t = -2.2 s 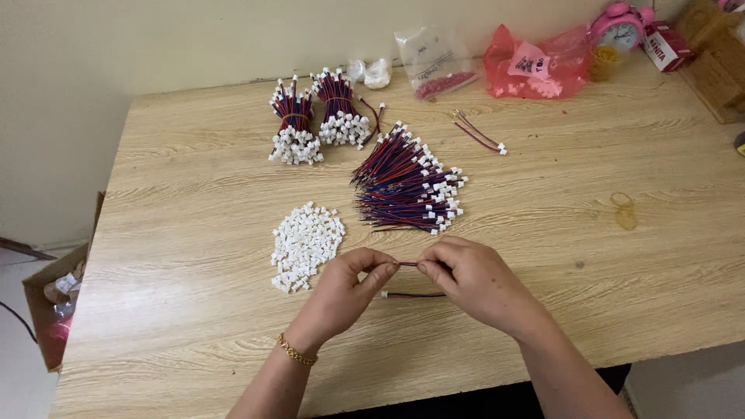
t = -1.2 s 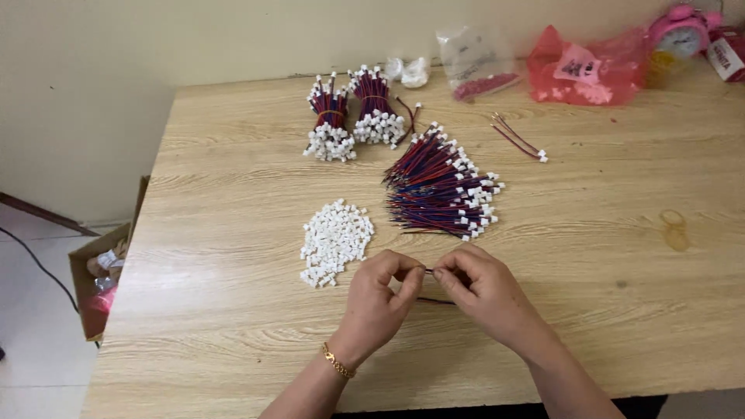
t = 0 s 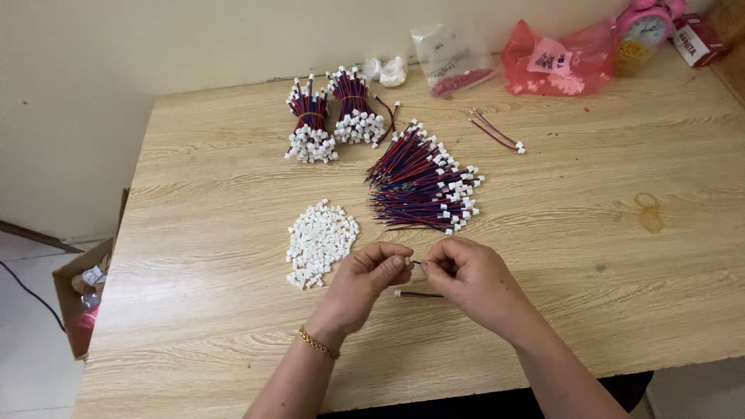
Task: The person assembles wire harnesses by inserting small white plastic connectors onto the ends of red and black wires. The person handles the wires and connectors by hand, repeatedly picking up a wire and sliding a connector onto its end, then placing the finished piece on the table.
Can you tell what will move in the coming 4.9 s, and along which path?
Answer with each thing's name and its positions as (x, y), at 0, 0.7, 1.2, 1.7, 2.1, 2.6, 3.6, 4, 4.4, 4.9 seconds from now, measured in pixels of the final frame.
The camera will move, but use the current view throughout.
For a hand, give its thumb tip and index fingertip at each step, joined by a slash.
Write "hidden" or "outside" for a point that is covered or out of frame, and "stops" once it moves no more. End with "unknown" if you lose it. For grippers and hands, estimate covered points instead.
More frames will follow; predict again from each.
red and black wire with white plug: (420, 263) (422, 264) (424, 264) (419, 259) (421, 259) (421, 259) (432, 280) (438, 294) stops
red and black wire with white plug: hidden hidden hidden hidden hidden hidden hidden hidden (417, 222) (446, 236)
left hand: (401, 259)/(407, 251) (401, 257)/(409, 251) (407, 260)/(414, 252) (405, 255)/(411, 250) (403, 255)/(410, 250) (402, 256)/(409, 252) (403, 275)/(408, 272) (405, 283)/(408, 277) (406, 283)/(409, 275) (445, 247)/(445, 221)
right hand: (424, 269)/(428, 269) (427, 268)/(431, 270) (431, 269)/(435, 273) (422, 268)/(419, 261) (424, 265)/(429, 266) (423, 265)/(430, 267) (439, 259)/(441, 259) (442, 236)/(454, 233) (450, 230)/(456, 227) (464, 246)/(464, 237)

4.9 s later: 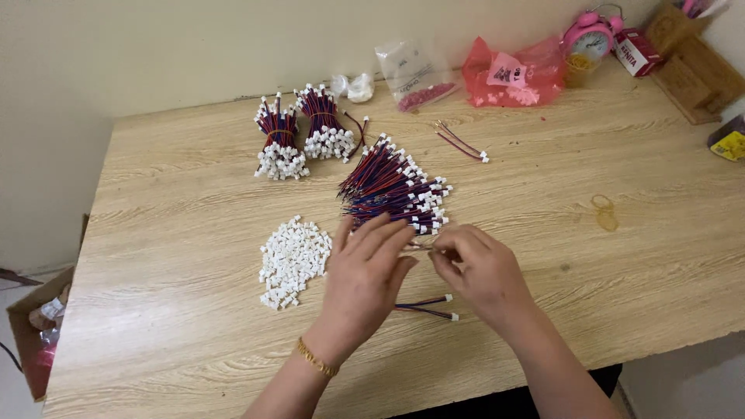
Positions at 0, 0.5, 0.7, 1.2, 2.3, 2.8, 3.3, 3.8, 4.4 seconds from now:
red and black wire with white plug: (417, 247) (418, 262) (412, 262) (388, 276) (391, 269) (389, 269) (386, 272) (390, 281) (396, 284)
left hand: (415, 258)/(414, 232) (383, 271)/(387, 272) (373, 274)/(377, 277) (382, 275)/(384, 277) (381, 268)/(384, 268) (375, 270)/(380, 269) (375, 269)/(382, 267) (382, 281)/(385, 284) (314, 274)/(317, 263)
right hand: (435, 255)/(434, 247) (454, 262)/(456, 254) (453, 258)/(454, 241) (395, 275)/(389, 275) (398, 273)/(398, 272) (393, 269)/(394, 273) (392, 270)/(397, 276) (395, 280)/(400, 286) (396, 289)/(398, 293)

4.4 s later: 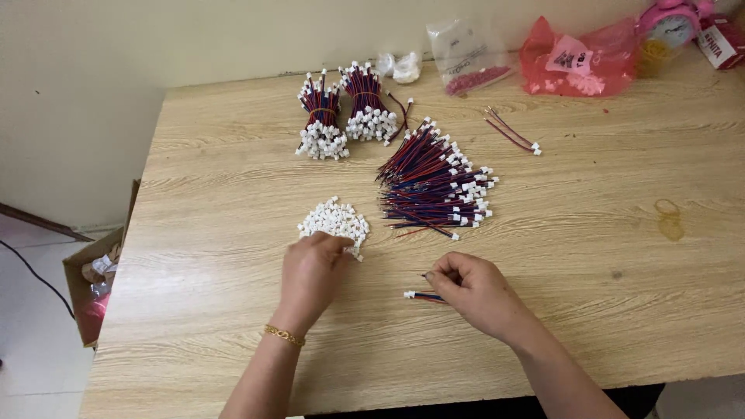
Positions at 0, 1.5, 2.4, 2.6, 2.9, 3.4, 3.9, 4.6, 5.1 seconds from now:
left hand: (349, 257)/(353, 246) (416, 266)/(421, 256) (416, 277)/(420, 265) (417, 276)/(420, 265) (416, 275)/(419, 265) (421, 274)/(424, 267) (416, 265)/(419, 257) (414, 262)/(419, 255) (417, 273)/(420, 263)
right hand: (433, 280)/(435, 284) (441, 273)/(442, 277) (438, 276)/(446, 284) (437, 278)/(443, 283) (434, 278)/(440, 285) (437, 274)/(440, 280) (430, 263)/(428, 267) (432, 270)/(438, 270) (430, 273)/(434, 272)

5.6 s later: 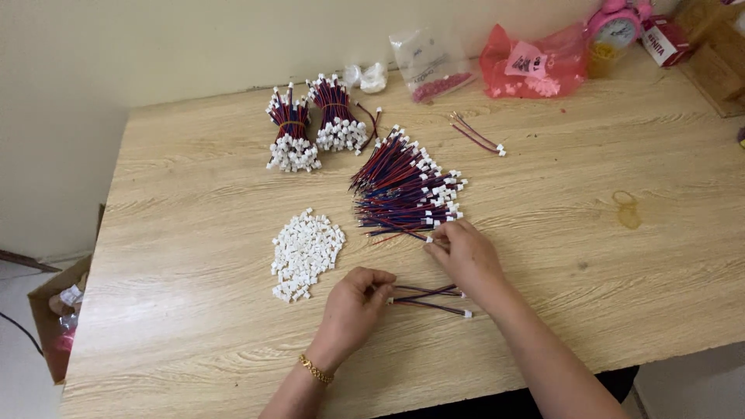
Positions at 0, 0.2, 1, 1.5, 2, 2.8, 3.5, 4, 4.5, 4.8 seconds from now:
red and black wire with white plug: (402, 233) (402, 232) (424, 272) (405, 274) (402, 275) (404, 271) (395, 281) (400, 274) (408, 274) (408, 276)
left hand: (391, 287)/(394, 279) (387, 281)/(390, 268) (408, 274)/(411, 280) (393, 275)/(391, 283) (389, 274)/(396, 277) (394, 272)/(398, 269) (389, 283)/(391, 279) (337, 252)/(336, 243) (339, 256)/(340, 245) (349, 258)/(349, 247)
right hand: (425, 246)/(434, 242) (424, 245)/(431, 242) (451, 270)/(451, 260) (416, 271)/(414, 260) (411, 276)/(410, 278) (410, 271)/(413, 279) (406, 279)/(406, 284) (403, 274)/(403, 275) (410, 275)/(409, 275) (410, 277)/(409, 277)

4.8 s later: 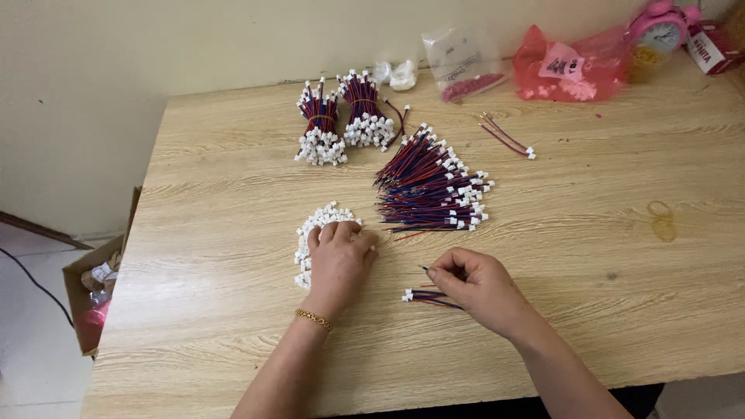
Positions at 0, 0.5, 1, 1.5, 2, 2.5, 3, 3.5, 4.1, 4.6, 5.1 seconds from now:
red and black wire with white plug: (433, 272) (431, 274) (429, 271) (429, 272) (427, 271) (421, 266) (427, 266) (428, 267) (446, 289) stops
left hand: (371, 253)/(372, 242) (383, 252)/(384, 248) (407, 258)/(416, 254) (406, 263)/(415, 257) (415, 266)/(419, 261) (406, 256)/(413, 253) (406, 259)/(414, 256) (416, 267)/(418, 260) (414, 280)/(415, 274) (420, 281)/(423, 272) (421, 273)/(426, 264)
right hand: (433, 275)/(432, 275) (429, 276)/(428, 277) (430, 274)/(433, 276) (433, 273)/(435, 283) (430, 275)/(436, 285) (423, 271)/(416, 263) (430, 271)/(436, 271) (429, 270)/(431, 271) (450, 226)/(456, 220) stops

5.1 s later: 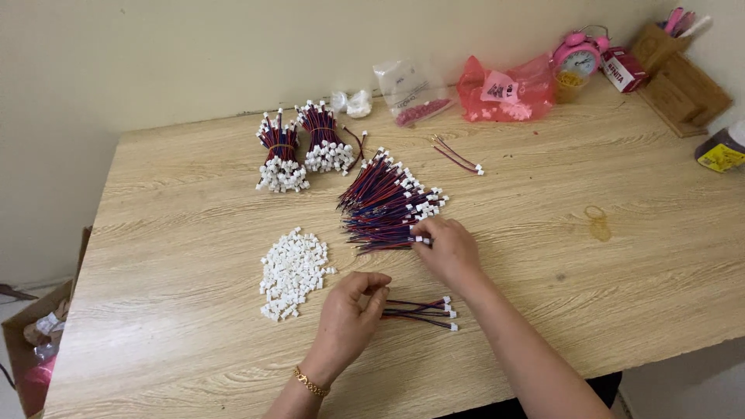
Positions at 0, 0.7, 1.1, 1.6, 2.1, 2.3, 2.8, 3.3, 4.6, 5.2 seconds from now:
red and black wire with white plug: (390, 242) (409, 245) (399, 255) (420, 249) (393, 269) (393, 273) (389, 269) (388, 268) (403, 281) (390, 280)
small white plastic connector: hidden hidden hidden hidden hidden hidden hidden hidden (355, 266) (378, 279)
left hand: (385, 290)/(389, 281) (402, 244)/(412, 237) (396, 253)/(404, 249) (375, 266)/(381, 266) (384, 275)/(385, 271) (382, 274)/(387, 270) (378, 271)/(382, 269) (378, 275)/(380, 278) (356, 272)/(352, 264) (372, 275)/(380, 269)
right hand: (413, 245)/(414, 234) (413, 246)/(404, 233) (415, 263)/(412, 228) (460, 236)/(463, 223) (403, 269)/(398, 264) (399, 274)/(397, 272) (398, 275)/(399, 276) (399, 268)/(398, 270) (401, 282)/(401, 282) (393, 283)/(398, 285)

